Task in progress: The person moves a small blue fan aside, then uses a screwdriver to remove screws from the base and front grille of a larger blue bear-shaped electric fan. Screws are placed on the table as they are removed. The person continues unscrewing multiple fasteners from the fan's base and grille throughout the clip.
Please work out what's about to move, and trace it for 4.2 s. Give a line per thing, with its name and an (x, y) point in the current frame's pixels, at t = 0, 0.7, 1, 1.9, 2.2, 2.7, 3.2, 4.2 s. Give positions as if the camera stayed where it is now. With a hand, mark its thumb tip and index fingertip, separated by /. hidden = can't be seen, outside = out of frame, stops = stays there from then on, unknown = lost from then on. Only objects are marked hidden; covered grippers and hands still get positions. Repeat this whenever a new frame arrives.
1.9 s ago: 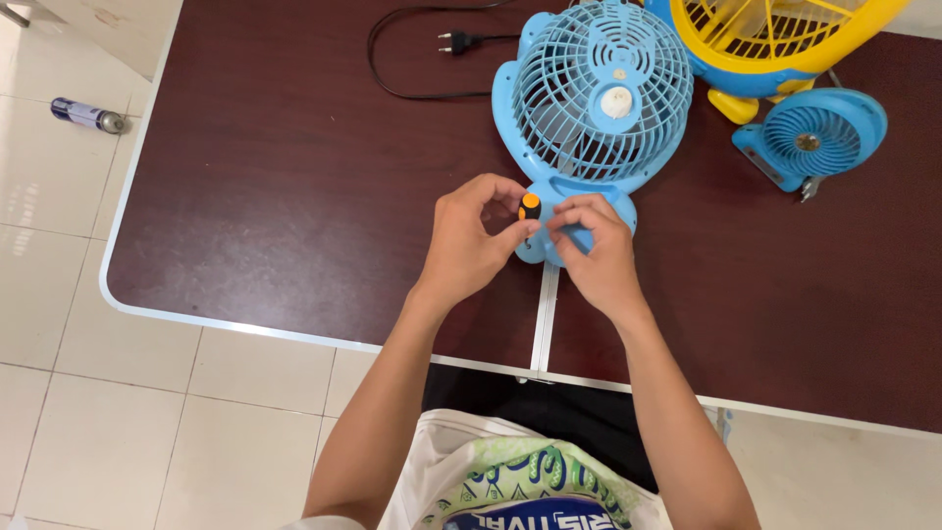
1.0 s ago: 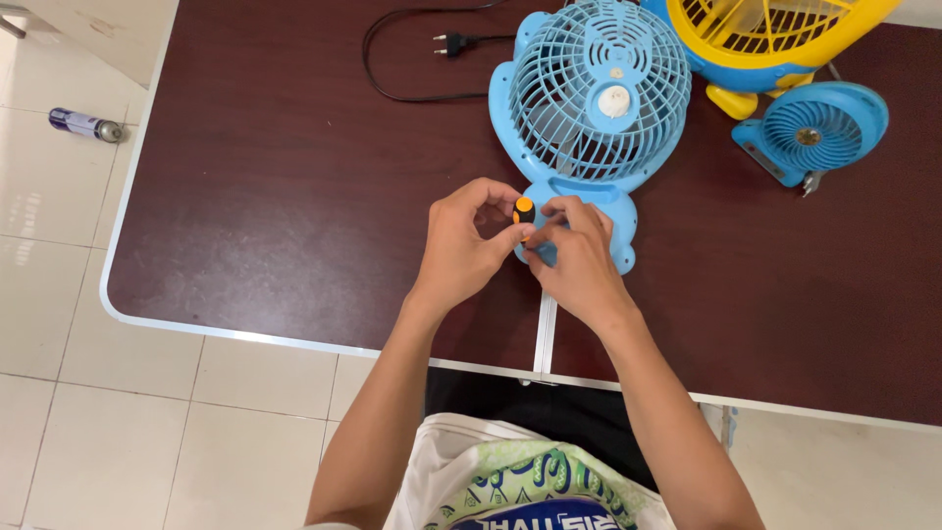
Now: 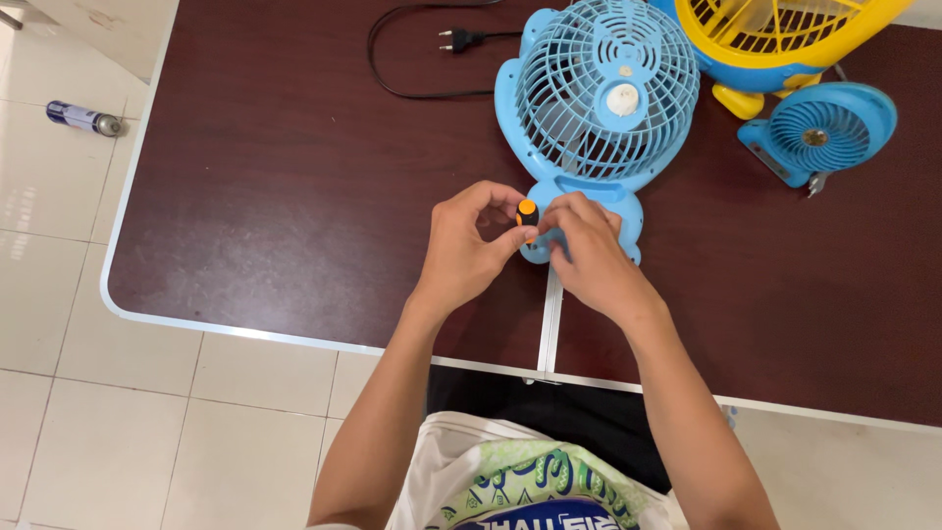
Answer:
orange and black screwdriver: (528, 216) (534, 219) (541, 221) (546, 213) (543, 209) (538, 208) (514, 207) (357, 187)
left hand: (534, 231)/(523, 205) (540, 229)/(530, 205) (546, 230)/(536, 201) (542, 224)/(555, 188) (541, 221)/(551, 185) (535, 219)/(547, 186) (512, 206)/(513, 171) (352, 183)/(347, 162)
right hand: (551, 250)/(543, 236) (547, 251)/(544, 235) (534, 247)/(545, 232) (537, 242)/(537, 223) (535, 258)/(538, 220) (531, 257)/(536, 241) (535, 243)/(544, 232) (393, 188)/(385, 170)

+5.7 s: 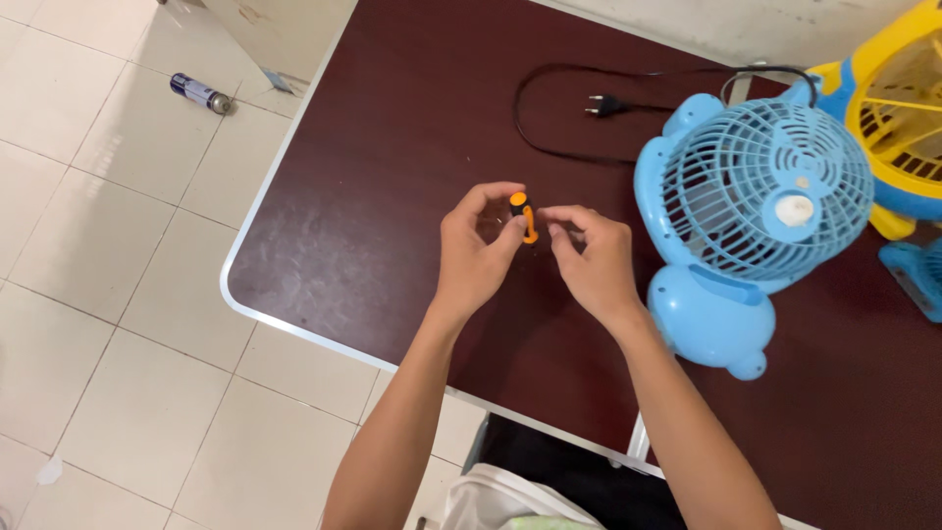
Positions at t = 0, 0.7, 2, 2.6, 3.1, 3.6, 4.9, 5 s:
orange and black screwdriver: (524, 219) (794, 295) (876, 375) (889, 381) (879, 378) (867, 375) stops
left hand: (522, 219)/(523, 192) (789, 307)/(813, 267) (854, 384)/(910, 368) (874, 386)/(936, 374) (865, 381)/(914, 376) (869, 393)/(873, 363) (898, 403)/(864, 367) (898, 403)/(857, 364)
right hand: (555, 228)/(543, 211) (759, 314)/(766, 282) (807, 370)/(830, 360) (795, 370)/(824, 352) (791, 370)/(808, 347) (782, 365)/(784, 353) (786, 377)/(810, 350) (781, 368)/(802, 349)

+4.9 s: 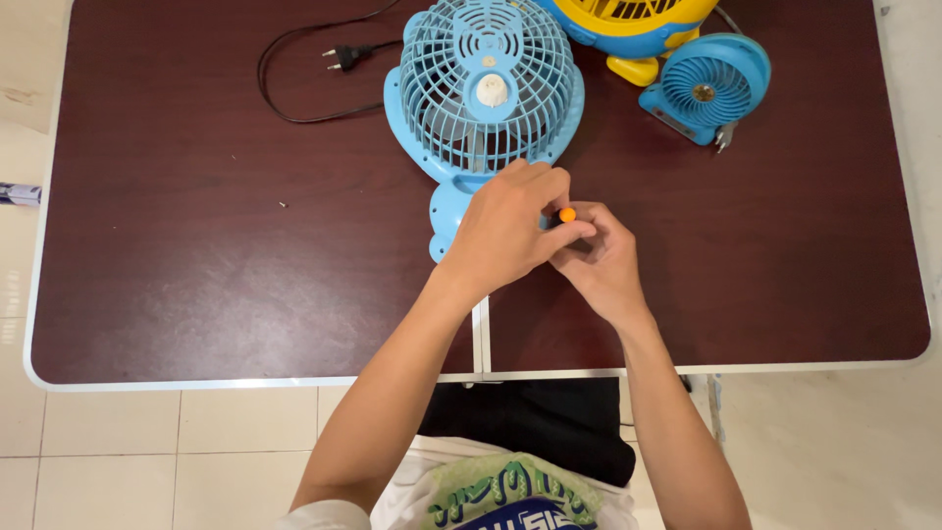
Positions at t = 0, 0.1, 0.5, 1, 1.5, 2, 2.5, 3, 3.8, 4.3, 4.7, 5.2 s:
left hand: (590, 233)/(552, 214) (594, 234)/(550, 213) (567, 221)/(592, 190) (588, 234)/(563, 212) (571, 217)/(595, 190) (577, 224)/(583, 201) (581, 223)/(580, 202) (595, 213)/(575, 182) (577, 224)/(580, 185) (568, 220)/(569, 194) (574, 231)/(579, 186) (577, 227)/(564, 199)
right hand: (551, 250)/(559, 218) (548, 244)/(556, 219) (557, 233)/(553, 223) (550, 247)/(562, 214) (565, 234)/(555, 220) (551, 237)/(565, 215) (560, 238)/(556, 219) (555, 237)/(556, 221) stops

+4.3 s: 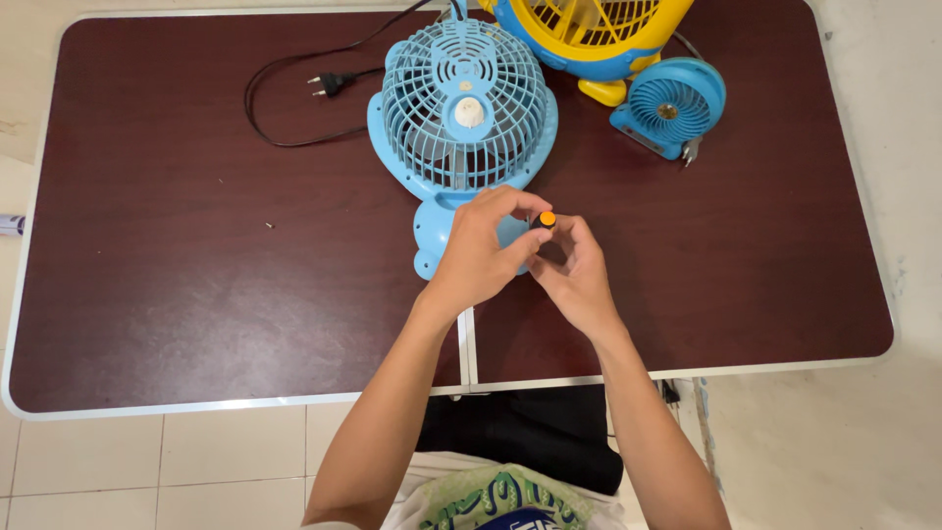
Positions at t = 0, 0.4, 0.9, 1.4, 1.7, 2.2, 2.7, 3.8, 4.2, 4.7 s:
orange and black screwdriver: (542, 227) (536, 229) (541, 232) (538, 226) (541, 231) (539, 224) (535, 224) (512, 219) (463, 217) (370, 219)
small metal screw: hidden hidden hidden hidden hidden hidden hidden hidden (491, 242) (421, 232)
left hand: (544, 237)/(543, 212) (550, 247)/(552, 205) (552, 243)/(538, 218) (543, 236)/(543, 208) (559, 246)/(536, 216) (541, 237)/(539, 206) (537, 236)/(535, 204) (515, 220)/(510, 190) (465, 214)/(458, 185) (373, 212)/(361, 189)
right hand: (530, 255)/(537, 229) (531, 251)/(533, 237) (532, 257)/(538, 227) (536, 252)/(531, 226) (532, 255)/(536, 234) (544, 253)/(538, 228) (527, 264)/(540, 248) (532, 251)/(550, 237) (489, 244)/(487, 231) (414, 227)/(409, 228)

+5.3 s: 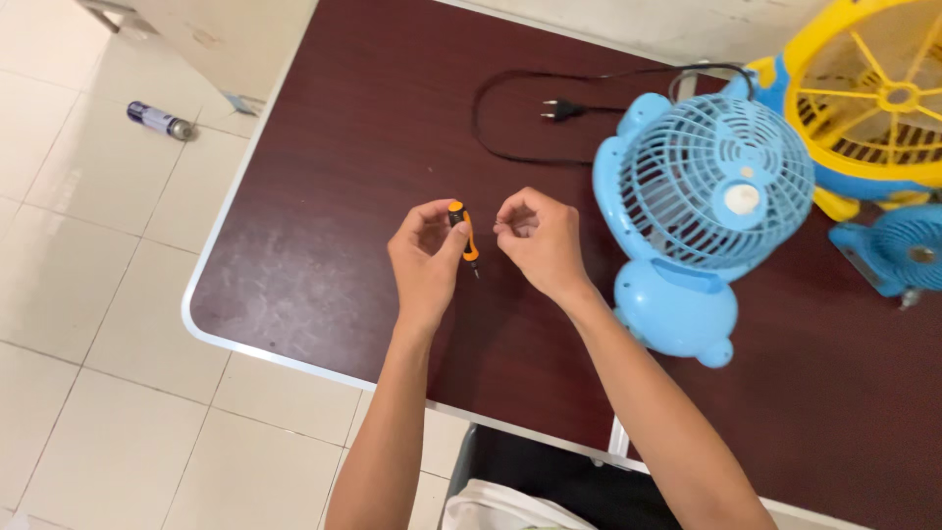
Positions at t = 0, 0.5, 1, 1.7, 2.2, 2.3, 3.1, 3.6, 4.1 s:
orange and black screwdriver: (464, 236) (434, 230) (451, 224) (630, 246) (808, 293) (824, 297) (804, 303) (811, 309) (793, 310)
small metal screw: (496, 228) (477, 230) (479, 228) (462, 226) stops
left hand: (464, 222)/(456, 205) (431, 218)/(426, 205) (449, 211)/(444, 196) (632, 243)/(632, 217) (810, 303)/(822, 274) (823, 311)/(840, 281) (799, 317)/(819, 291) (801, 319)/(825, 289) (794, 326)/(808, 301)
right hand: (501, 226)/(501, 220) (472, 228)/(471, 218) (482, 229)/(479, 221) (646, 263)/(641, 251) (779, 316)/(790, 307) (789, 323)/(806, 311) (764, 319)/(781, 305) (756, 321)/(768, 302) (755, 329)/(765, 305)

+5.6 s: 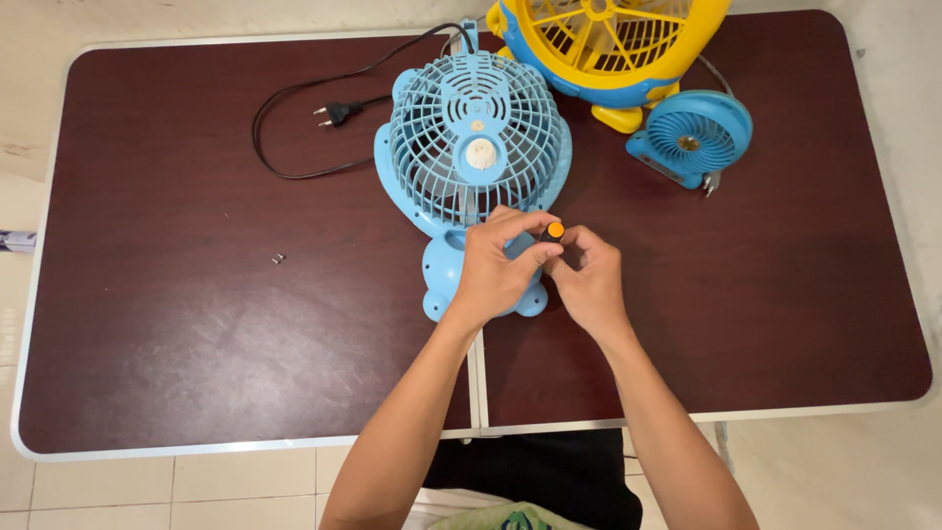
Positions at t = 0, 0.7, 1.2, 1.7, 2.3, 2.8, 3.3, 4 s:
left hand: (558, 252)/(555, 222) (546, 246)/(558, 208) (558, 254)/(543, 228) (541, 242)/(550, 204) (557, 257)/(539, 220) (543, 243)/(541, 208) (549, 248)/(540, 215) (546, 245)/(541, 218)
right hand: (540, 248)/(548, 248) (540, 251)/(535, 239) (533, 256)/(539, 240) (544, 251)/(535, 246) (535, 256)/(539, 244) (536, 251)/(535, 230) (531, 251)/(538, 232) (529, 257)/(541, 236)

